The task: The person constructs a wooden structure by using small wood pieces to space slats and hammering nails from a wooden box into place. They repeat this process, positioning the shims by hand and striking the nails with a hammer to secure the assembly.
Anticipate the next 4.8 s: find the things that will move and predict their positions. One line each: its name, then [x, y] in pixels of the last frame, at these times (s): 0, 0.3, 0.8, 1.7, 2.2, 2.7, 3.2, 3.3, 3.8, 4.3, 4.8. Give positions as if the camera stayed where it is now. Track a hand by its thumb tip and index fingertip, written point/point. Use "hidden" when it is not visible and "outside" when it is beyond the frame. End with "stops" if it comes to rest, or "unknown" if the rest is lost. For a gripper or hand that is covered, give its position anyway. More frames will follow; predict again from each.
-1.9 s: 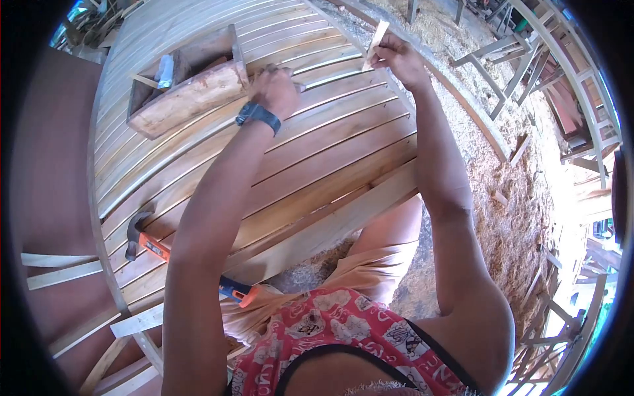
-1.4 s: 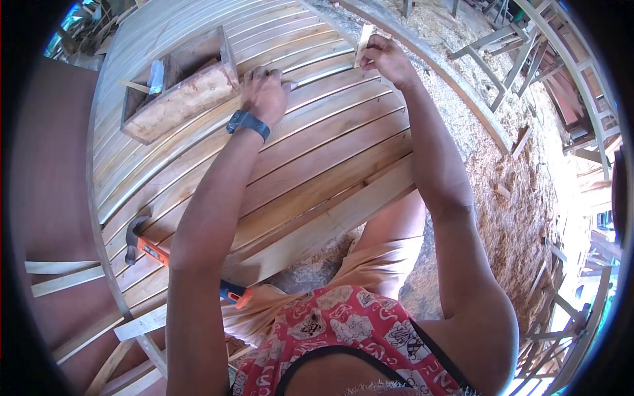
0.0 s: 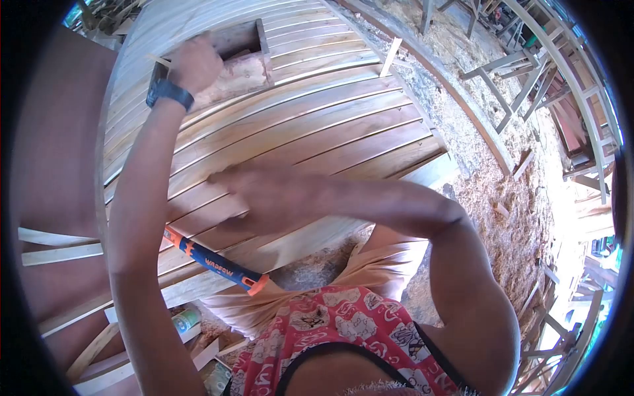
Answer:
orange and blue claw hammer: [186, 246] [186, 246] [253, 263] [436, 188] [429, 176] [430, 176] [507, 93] [498, 87] [466, 87] [442, 58] [439, 50]
left hand: [209, 60]/[204, 60] [194, 41]/[193, 48] [183, 70]/[179, 73] [190, 72]/[188, 76] [186, 65]/[178, 70] [178, 77]/[173, 75] [359, 57]/[359, 54] [367, 59]/[366, 56] [375, 57]/[370, 56] stops
right hand: [224, 224]/[213, 180] [197, 266]/[165, 232] [274, 274]/[235, 237] [429, 207]/[436, 164] [419, 194]/[424, 155] [419, 194]/[424, 156] [502, 105]/[501, 67] [485, 100]/[475, 78] [462, 103]/[456, 86] [450, 76]/[438, 44] [447, 71]/[434, 39]

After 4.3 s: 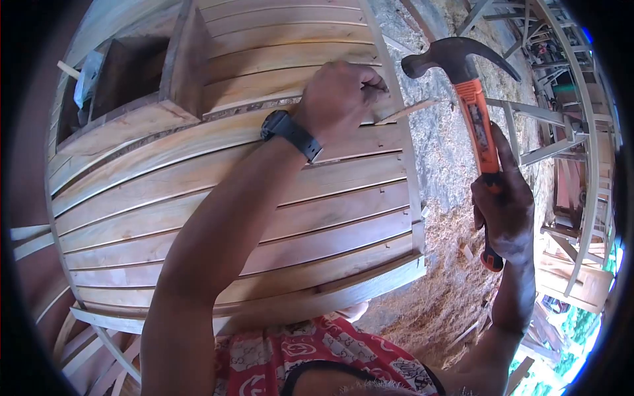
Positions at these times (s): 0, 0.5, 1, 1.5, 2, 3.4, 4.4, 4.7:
orange and blue claw hammer: [487, 163] [491, 150] [483, 156] [477, 163] [483, 166] [529, 168] [478, 166] [473, 174]
right hand: [480, 187]/[493, 127] [481, 176]/[493, 118] [481, 182]/[490, 128] [475, 189]/[487, 139] [475, 188]/[498, 147] [512, 186]/[545, 152] [469, 194]/[476, 149] [470, 192]/[481, 152]

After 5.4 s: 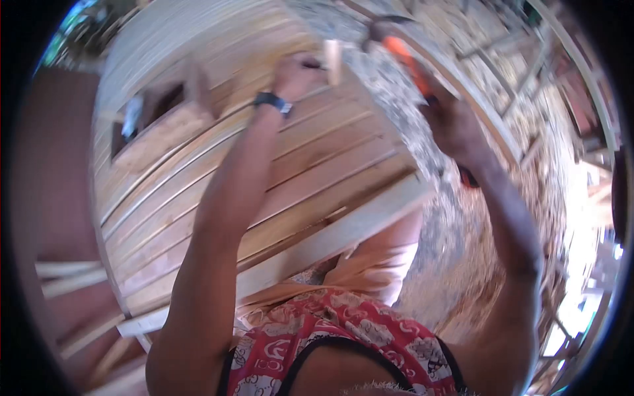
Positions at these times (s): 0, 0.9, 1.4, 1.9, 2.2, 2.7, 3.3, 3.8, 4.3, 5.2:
orange and blue claw hammer: [426, 91] [300, 266] [267, 258] stops
small wooden shim: [333, 62] [333, 62] [336, 64] [328, 45] [228, 66] [125, 201] [131, 232] [132, 248] [98, 265] [86, 253]
left hand: [322, 73]/[320, 67] [140, 119]/[142, 112] [145, 103]/[145, 100] [137, 118]/[137, 117] [141, 113]/[144, 102] [156, 107]/[158, 91] [157, 113]/[156, 95] [160, 106]/[158, 98] [79, 148]/[77, 143] [97, 231]/[100, 227]
right hand: [424, 105]/[422, 66] [286, 300]/[276, 244] [327, 71]/[353, 51] [328, 21]/[340, 29] [237, 49]/[253, 47] [154, 182]/[156, 181] [155, 207]/[156, 200] [159, 219]/[160, 214] [120, 232]/[120, 224] [99, 234]/[105, 226]

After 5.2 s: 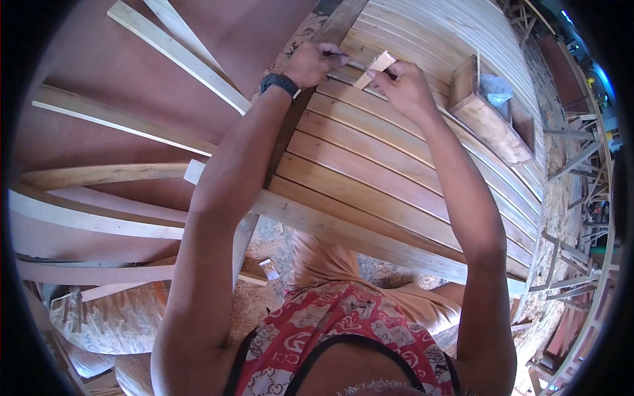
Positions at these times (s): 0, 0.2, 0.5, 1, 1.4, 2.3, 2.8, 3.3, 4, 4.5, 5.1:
orange and blue claw hammer: [475, 265] [475, 265] [475, 265] [475, 265] [475, 265] [475, 265] [475, 265] [475, 265] [475, 265] [475, 265] [478, 278]
small wooden shim: [374, 70] [374, 73] [369, 75] [371, 88] [368, 90] [386, 97] stops
right hand: [370, 74]/[377, 78] [365, 80]/[371, 82] [363, 82]/[365, 80] [368, 85]/[363, 76] [360, 85]/[359, 79] [394, 85]/[392, 80] [358, 59]/[362, 65] [359, 57]/[357, 65] [435, 141]/[439, 114] [494, 214]/[504, 192] [478, 259]/[483, 251]

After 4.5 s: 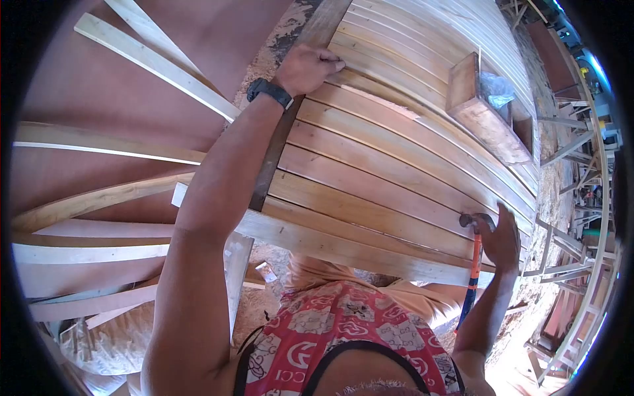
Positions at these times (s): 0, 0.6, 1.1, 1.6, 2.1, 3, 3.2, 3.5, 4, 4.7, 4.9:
orange and blue claw hammer: [474, 275] [475, 280] [453, 143] [439, 102] [439, 109] [440, 154] stops
small wooden shim: [382, 102] [382, 102] [382, 102] [382, 102] [382, 102] [381, 94] [358, 78] [337, 66] [334, 65] [338, 58] [338, 58]
left hand: [344, 66]/[335, 61] [342, 67]/[336, 64] [346, 68]/[337, 60] [342, 70]/[338, 64] [342, 69]/[337, 64] [318, 77]/[322, 57] [321, 76]/[324, 58] stops
right hand: [491, 218]/[502, 197] [475, 262]/[480, 253] [444, 174]/[441, 126] [430, 122]/[428, 75] [434, 122]/[423, 81] [413, 104]/[411, 96] [387, 77]/[383, 73] [351, 53]/[352, 44] [352, 48]/[355, 48] [364, 43]/[365, 34] [439, 105]/[449, 89]

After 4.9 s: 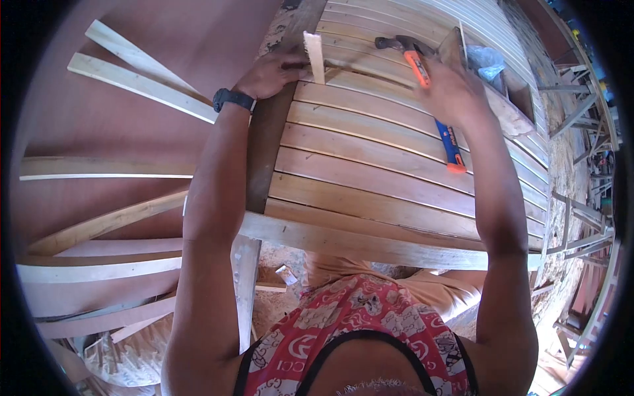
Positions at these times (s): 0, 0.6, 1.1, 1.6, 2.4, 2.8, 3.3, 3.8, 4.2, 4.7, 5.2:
orange and blue claw hammer: [433, 99] [437, 88] [422, 72] [453, 45] [422, 76] [444, 185] [446, 190] stops
wooden nail box: [487, 84] [487, 84] [487, 84] [487, 84] [487, 84] [487, 84] [487, 84] [487, 84] [483, 72] stops
left hand: [307, 74]/[307, 59] [305, 72]/[302, 61] [301, 72]/[300, 62] [303, 72]/[303, 61] [305, 74]/[304, 61] [299, 68]/[302, 56] [288, 61]/[291, 54] [295, 68]/[298, 62] [300, 68]/[306, 64] [297, 69]/[297, 66] [286, 64]/[289, 51]
right hand: [424, 85]/[433, 68] [437, 115]/[428, 71] [422, 95]/[407, 41] [437, 58]/[439, 10] [420, 88]/[429, 41] [441, 211]/[444, 162] [493, 174]/[493, 166] [518, 128]/[527, 103] [497, 98]/[497, 74] [494, 93]/[502, 70] [487, 146]/[499, 130]

